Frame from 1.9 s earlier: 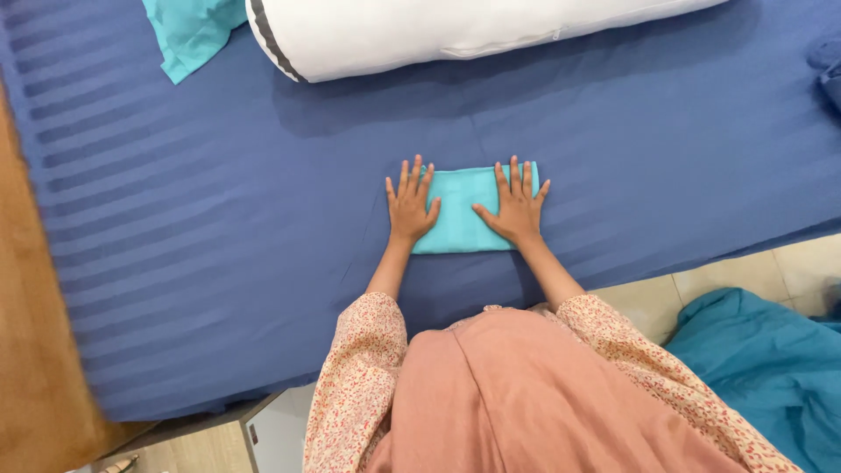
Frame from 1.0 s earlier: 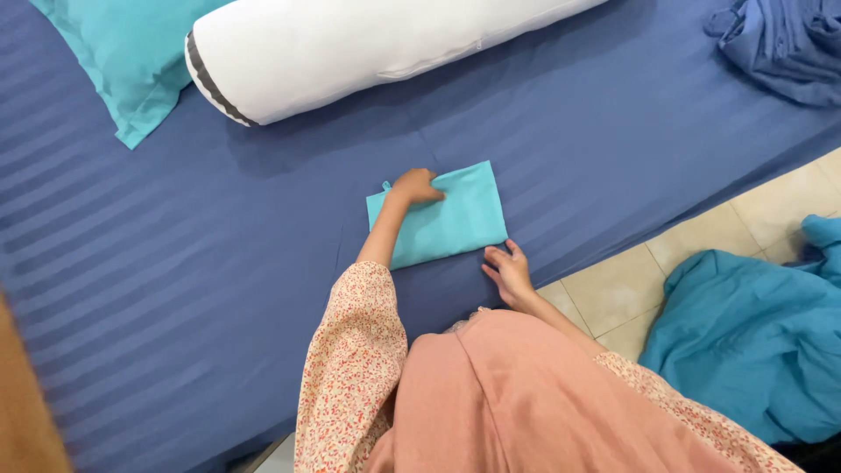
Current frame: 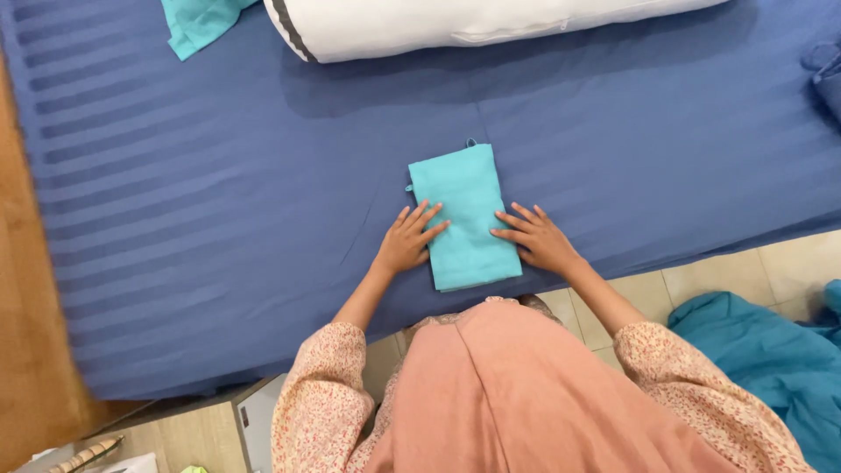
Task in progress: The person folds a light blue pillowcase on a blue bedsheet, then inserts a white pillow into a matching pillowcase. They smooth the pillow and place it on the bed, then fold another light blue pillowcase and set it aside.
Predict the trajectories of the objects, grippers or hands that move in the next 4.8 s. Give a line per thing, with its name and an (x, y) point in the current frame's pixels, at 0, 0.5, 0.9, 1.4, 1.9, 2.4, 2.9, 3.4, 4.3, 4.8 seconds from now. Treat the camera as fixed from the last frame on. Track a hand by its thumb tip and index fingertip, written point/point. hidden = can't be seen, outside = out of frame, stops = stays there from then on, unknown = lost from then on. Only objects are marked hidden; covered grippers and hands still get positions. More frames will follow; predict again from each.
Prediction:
folded light blue pillowcase: (465, 218) (470, 213) (472, 217) (472, 213) (482, 215) (471, 222) (457, 224) (460, 257) outside outside
left hand: (425, 242)/(444, 218) (439, 237)/(435, 243) (432, 221)/(431, 235) (491, 232)/(489, 203) (491, 232)/(485, 198) (465, 241)/(446, 206) (441, 231)/(414, 201) (421, 230)/(409, 225) (709, 145)/(693, 123) (683, 158)/(684, 132)
right hand: (517, 246)/(491, 229) (501, 214)/(501, 219) (508, 213)/(513, 225) (497, 205)/(509, 198) (490, 214)/(497, 193) (462, 241)/(474, 199) (460, 209)/(467, 185) (457, 239)/(482, 221) (803, 156)/(810, 145) outside

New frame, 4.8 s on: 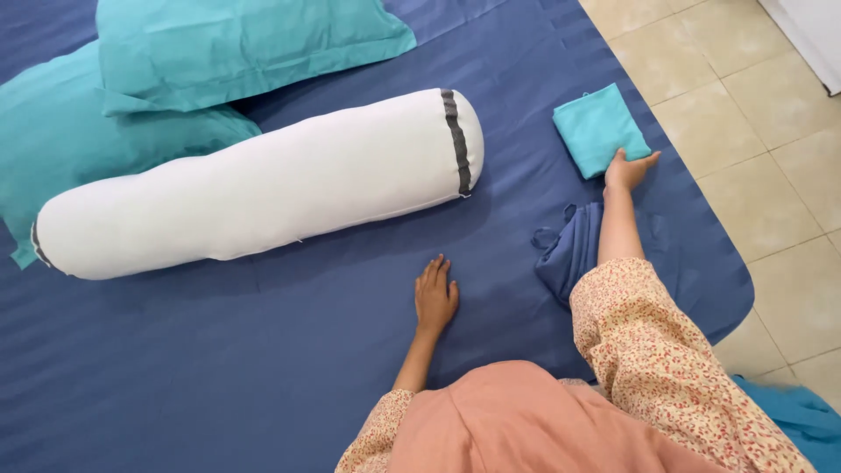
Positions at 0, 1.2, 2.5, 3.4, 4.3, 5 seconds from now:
folded light blue pillowcase: (601, 130) hidden hidden (616, 177) stops
white bolster: (260, 188) (271, 164) outside stops
light blue striped pillowcase: (243, 46) (243, 46) (220, 6) (369, 228) (365, 378) (352, 366)
left hand: (453, 281)/(447, 258) (253, 231)/(212, 198) (335, 248)/(320, 231) (287, 301)/(223, 284) (285, 350)/(258, 323) (222, 371)/(178, 382)
right hand: (621, 148)/(665, 151) (382, 143)/(382, 131) (232, 29)/(232, 36) (482, 290)/(494, 264) (486, 441)/(488, 441) (473, 298)/(492, 286)

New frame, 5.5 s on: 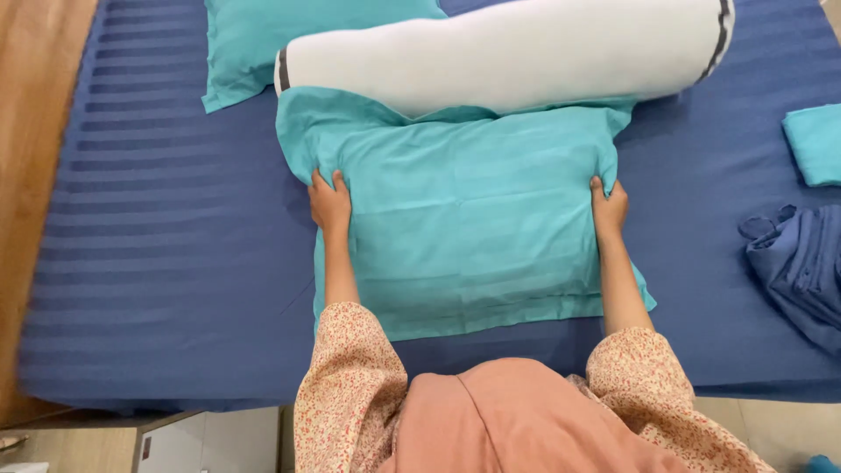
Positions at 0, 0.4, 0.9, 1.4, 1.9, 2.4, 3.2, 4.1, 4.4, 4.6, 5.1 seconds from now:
light blue striped pillowcase: (467, 217) (465, 226) (467, 228) (480, 229) (457, 232) (463, 235) (417, 296) (415, 286) (410, 300) (406, 303) (391, 271)
left hand: (334, 171)/(313, 167) (329, 253)/(313, 260) (336, 268)/(331, 268) (401, 266)/(394, 259) (444, 321)/(440, 272) (357, 262)/(360, 237) (451, 279)/(443, 253) (471, 347)/(462, 336) (487, 358)/(470, 362) (510, 377)/(464, 390) (384, 373)/(344, 383)
right hand: (594, 175)/(602, 176) (608, 231)/(612, 236) (623, 230)/(623, 231) (598, 242)/(608, 238) (626, 270)/(644, 263) (625, 283)/(640, 270) (547, 298)/(542, 288) (534, 318)/(511, 293) (516, 264)/(496, 214) (493, 226)/(490, 180) (488, 218)/(485, 188)

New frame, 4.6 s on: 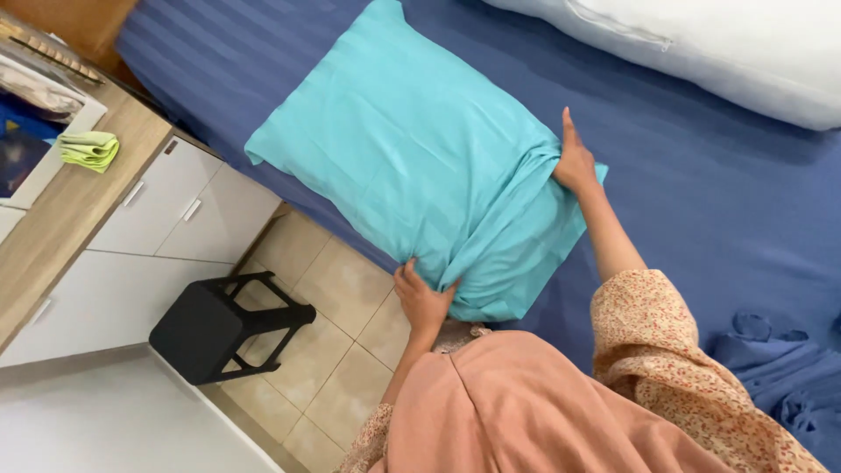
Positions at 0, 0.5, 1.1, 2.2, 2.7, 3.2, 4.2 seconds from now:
light blue striped pillowcase: (420, 164) (422, 113) (417, 103) (432, 103) (445, 118) (441, 105) (450, 107)
white pillow: hidden hidden hidden (438, 205) (438, 205) (430, 201) (445, 190)
left hand: (461, 277)/(418, 260) (366, 197)/(332, 177) (405, 197)/(410, 195) (371, 183)/(391, 169) (408, 208)/(413, 204) (397, 185)/(402, 172) (453, 176)/(448, 170)
right hand: (537, 153)/(565, 110) (533, 123)/(549, 93) (437, 216)/(427, 208) (459, 259)/(453, 248) (412, 248)/(415, 220) (426, 247)/(413, 233) (424, 256)/(417, 228)

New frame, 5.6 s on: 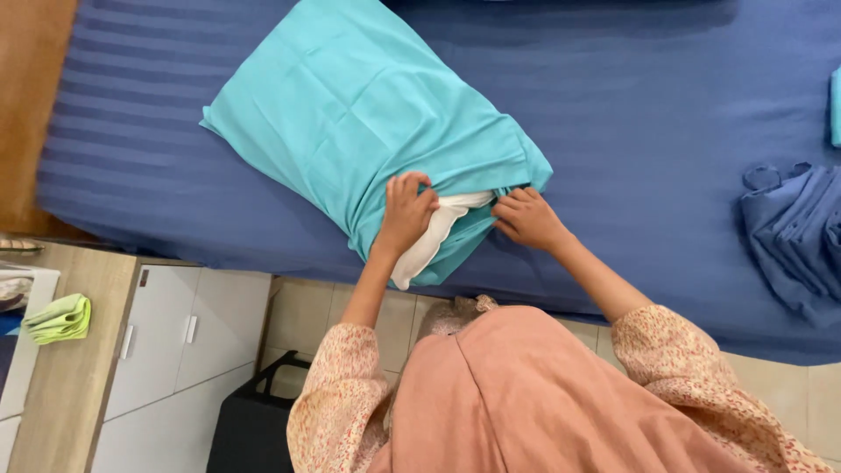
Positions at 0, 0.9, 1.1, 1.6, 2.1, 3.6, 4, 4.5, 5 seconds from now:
light blue striped pillowcase: (374, 131) (390, 119) (380, 131) (389, 134) (397, 140) (366, 150) (390, 155) (390, 163) (408, 166)
white pillow: (434, 234) (473, 213) (471, 219) (474, 235) (480, 238) (455, 242) (522, 194) (523, 199) (534, 196)
left hand: (436, 203)/(431, 200) (506, 171)/(512, 147) (501, 187)/(505, 166) (490, 201)/(487, 202) (474, 208)/(472, 206) (373, 280)/(363, 271) (468, 258)/(455, 249) (427, 257)/(419, 248) (449, 264)/(435, 250)
right hand: (495, 225)/(498, 214) (528, 183)/(528, 172) (521, 189)/(523, 179) (536, 217)/(540, 201) (558, 194)/(560, 190) (518, 211)/(524, 207) (572, 123)/(579, 108) (473, 283)/(458, 276) (490, 257)/(486, 249)

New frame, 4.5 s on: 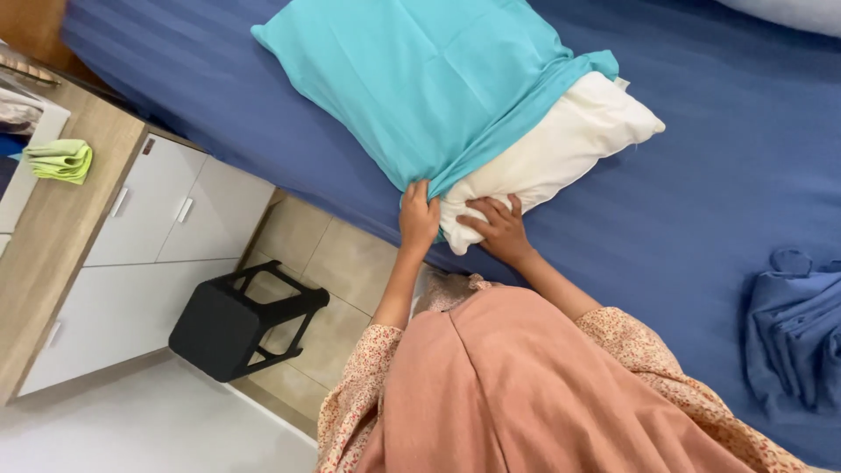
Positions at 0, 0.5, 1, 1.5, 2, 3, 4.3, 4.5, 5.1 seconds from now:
light blue striped pillowcase: (427, 81) (447, 83) (441, 61) (442, 61) (432, 73) (443, 47) (432, 60) (421, 53) (407, 79)
white pillow: (552, 151) (567, 146) (528, 172) (532, 180) (557, 175) (542, 171) (553, 168) (535, 166) (545, 170)
left hand: (433, 192)/(428, 181) (455, 200)/(445, 181) (392, 150)/(391, 135) (459, 169)/(459, 144) (480, 159)/(463, 127) (545, 76)/(533, 54) (490, 124)/(484, 91) (440, 90)/(433, 78) (418, 223)/(403, 212)
right hand: (470, 231)/(459, 218) (497, 206)/(496, 197) (513, 238)/(509, 227) (494, 248)/(487, 238) (573, 249)/(561, 234) (575, 108)/(604, 121) (602, 141)/(633, 161) (612, 123)/(646, 142) (445, 280)/(426, 232)

